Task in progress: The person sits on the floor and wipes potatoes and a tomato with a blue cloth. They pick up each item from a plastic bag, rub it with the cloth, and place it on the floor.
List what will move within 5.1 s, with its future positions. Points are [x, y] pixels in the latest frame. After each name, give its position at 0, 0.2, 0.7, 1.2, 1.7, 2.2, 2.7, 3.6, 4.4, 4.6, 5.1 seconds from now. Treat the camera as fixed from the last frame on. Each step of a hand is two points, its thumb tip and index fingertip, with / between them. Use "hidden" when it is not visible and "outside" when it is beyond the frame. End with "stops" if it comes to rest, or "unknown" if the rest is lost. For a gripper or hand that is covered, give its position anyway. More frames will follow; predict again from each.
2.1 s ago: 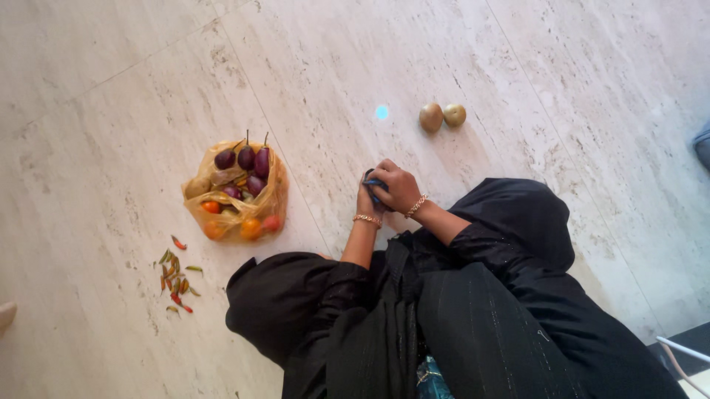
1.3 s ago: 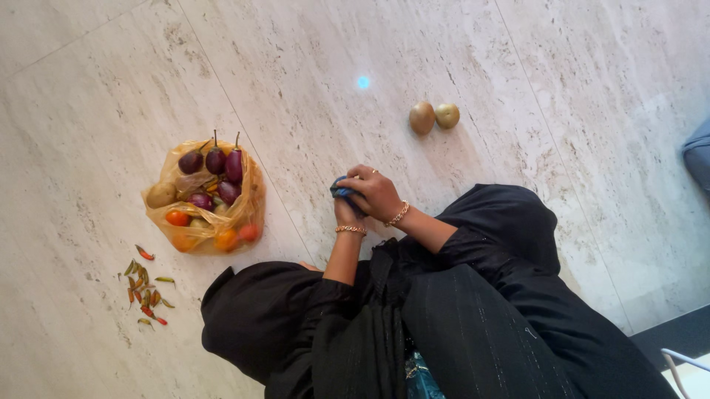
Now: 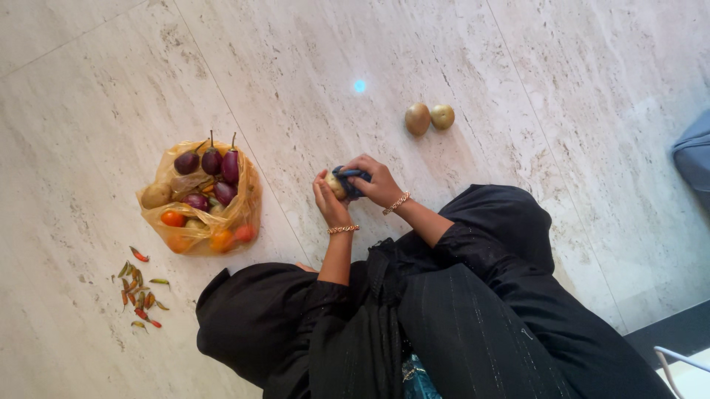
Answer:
light brown potato: [334, 185] [328, 184] [333, 186] [343, 188] [333, 187] [340, 183] [359, 195] [384, 216] [387, 264] [382, 221] [377, 187]
blue cloth: [352, 181] [339, 195] [350, 187] [353, 181] [342, 194] [351, 178] [359, 179] [394, 190] [423, 269] [409, 251] [397, 189]
left hand: [316, 183]/[325, 171] [309, 186]/[323, 173] [317, 183]/[327, 172] [328, 180]/[337, 172] [319, 184]/[331, 174] [326, 177]/[330, 168] [373, 199]/[351, 181] [398, 229]/[377, 194] [407, 286]/[373, 231] [379, 236]/[377, 191] [368, 143]/[386, 148]
right hand: [351, 181]/[344, 172] [346, 196]/[336, 192] [348, 181]/[344, 178] [349, 175]/[345, 161] [341, 196]/[335, 180] [351, 168]/[351, 170] [361, 176]/[363, 175] [401, 186]/[377, 185] [420, 286]/[419, 243] [407, 257]/[403, 225] [404, 191]/[399, 171]

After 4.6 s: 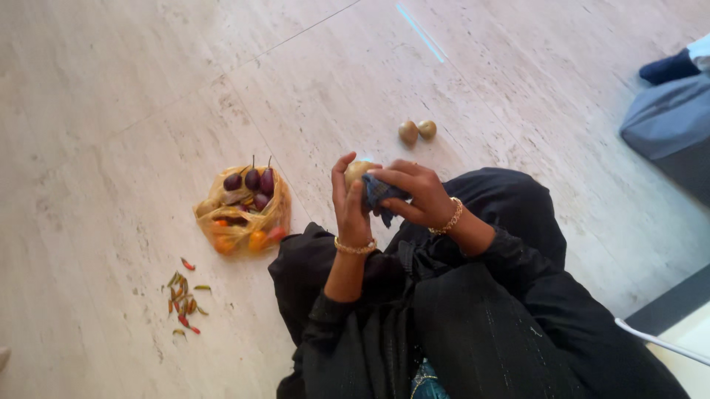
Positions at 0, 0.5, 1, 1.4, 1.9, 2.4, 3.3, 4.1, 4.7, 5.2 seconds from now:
blue cloth: [382, 194] [380, 180] [375, 182] [375, 188] [373, 179] [374, 178] [371, 187] [357, 188] [378, 175] [366, 196]
left hand: [355, 182]/[353, 157] [359, 164]/[375, 168] [365, 166]/[385, 167] [349, 170]/[366, 170] [352, 172]/[366, 169] [341, 181]/[354, 175] [347, 178]/[352, 174] [330, 177]/[347, 172] [347, 177]/[360, 174] [343, 185]/[356, 181]
right hand: [381, 201]/[372, 171] [386, 182]/[379, 164] [387, 186]/[379, 175] [380, 189]/[374, 179] [372, 179]/[367, 167] [371, 175]/[367, 164] [375, 190]/[368, 180] [367, 194]/[356, 185] [374, 169]/[370, 162] [368, 196]/[358, 189]

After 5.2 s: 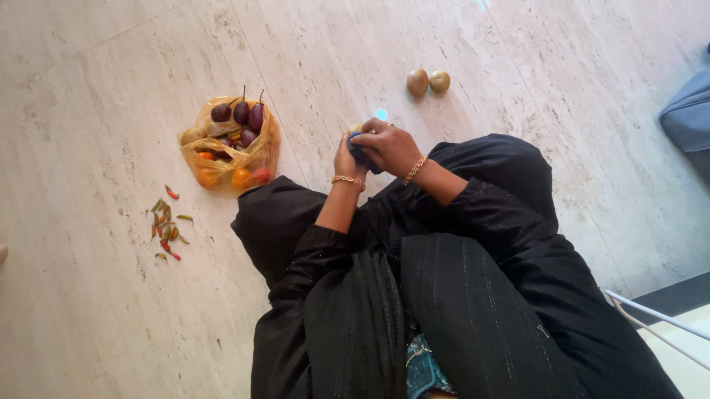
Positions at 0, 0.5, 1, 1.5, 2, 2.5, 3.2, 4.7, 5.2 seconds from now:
light brown potato: [355, 133] [349, 139] [360, 145] [347, 137] [356, 139] [347, 139] [344, 142] [342, 141] [361, 148]
blue cloth: [362, 151] [369, 139] [366, 136] [358, 151] [379, 135] [360, 160] [355, 155] [355, 156] [371, 137]
left hand: [343, 132]/[359, 129] [330, 132]/[351, 137] [347, 133]/[362, 137] [328, 137]/[349, 132] [329, 131]/[355, 136] [327, 129]/[348, 132] [325, 136]/[343, 131] [324, 136]/[338, 128] [347, 132]/[359, 126]
right hand: [365, 151]/[353, 141] [369, 131]/[358, 119] [370, 131]/[359, 127] [363, 148]/[353, 143] [375, 129]/[368, 117] [362, 157]/[350, 147] [359, 154]/[349, 143] [359, 153]/[350, 139] [368, 129]/[363, 118]

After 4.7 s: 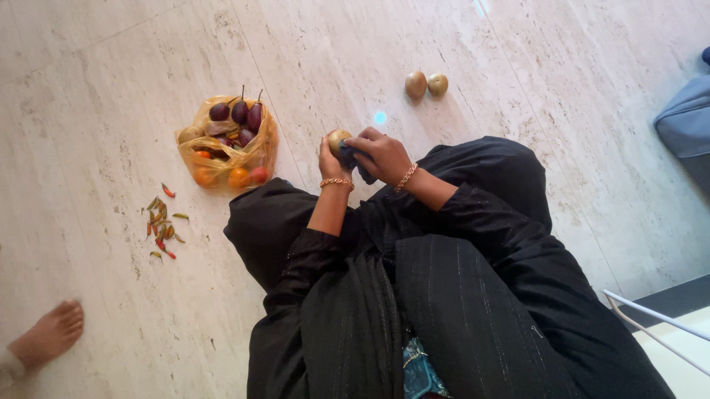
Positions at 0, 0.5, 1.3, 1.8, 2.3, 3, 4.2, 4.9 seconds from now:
light brown potato: [339, 142] [358, 150] [348, 143] [354, 140] [343, 143] [341, 142] [345, 130] hidden
blue cloth: [353, 158] [369, 140] [365, 144] [358, 153] [363, 155] [357, 158] [353, 153] [352, 145]
left hand: [321, 137]/[335, 129] [345, 133]/[357, 128] [333, 134]/[348, 130] [348, 133]/[363, 131] [326, 137]/[340, 134] [325, 136]/[335, 132] [332, 132]/[349, 127] [340, 129]/[360, 134]
right hand: [356, 155]/[347, 141] [366, 132]/[361, 120] [363, 138]/[358, 122] [365, 151]/[353, 140] [361, 149]/[354, 134] stops

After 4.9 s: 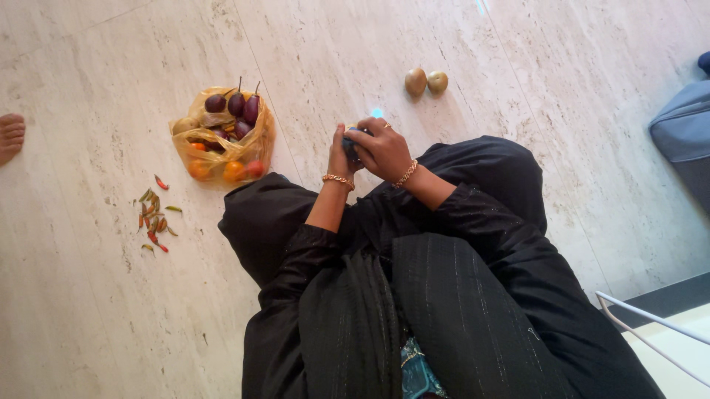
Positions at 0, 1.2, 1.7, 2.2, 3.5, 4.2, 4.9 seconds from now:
light brown potato: hidden [350, 148] [359, 140] [368, 131] [446, 88] [443, 92] [440, 96]
blue cloth: [352, 143] [361, 140] [354, 143] [377, 136] [440, 98] [452, 87] [364, 134]
orange tomato: [234, 171] [234, 171] [234, 171] [234, 171] hidden hidden [331, 137]
left hand: [338, 127]/[358, 133] [331, 133]/[353, 149] [339, 136]/[346, 132] [357, 139]/[355, 128] [253, 164]/[245, 163] [248, 153]/[225, 146] [319, 125]/[332, 125]
right hand: [358, 146]/[349, 131] [354, 146]/[352, 122] [359, 158]/[344, 130] [368, 146]/[368, 114] [432, 92]/[464, 77] [454, 75]/[474, 66] [353, 130]/[356, 122]

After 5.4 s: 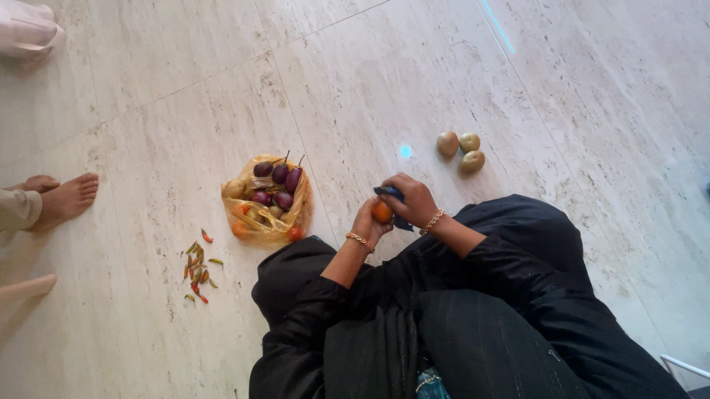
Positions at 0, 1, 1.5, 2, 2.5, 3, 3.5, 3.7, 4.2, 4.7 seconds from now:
orange tomato: [382, 212] [387, 205] [379, 197] [384, 205] [391, 209] [385, 201] [371, 193] [374, 198] [390, 205] [379, 198]
left hand: [373, 196]/[383, 199] [376, 186]/[389, 200] [377, 194]/[384, 191] [385, 202]/[385, 194] [394, 211]/[396, 200] [381, 207]/[377, 186] [373, 196]/[371, 187] [379, 201]/[377, 194] [390, 210]/[385, 197] [380, 202]/[377, 189]
right hand: [384, 196]/[384, 186] [389, 191]/[395, 186] [390, 200]/[390, 191] [389, 194]/[392, 187] [389, 193]/[393, 190] [396, 184]/[395, 182] [387, 200]/[380, 191] [389, 204]/[381, 195] [398, 182]/[392, 185] [394, 187]/[394, 182]

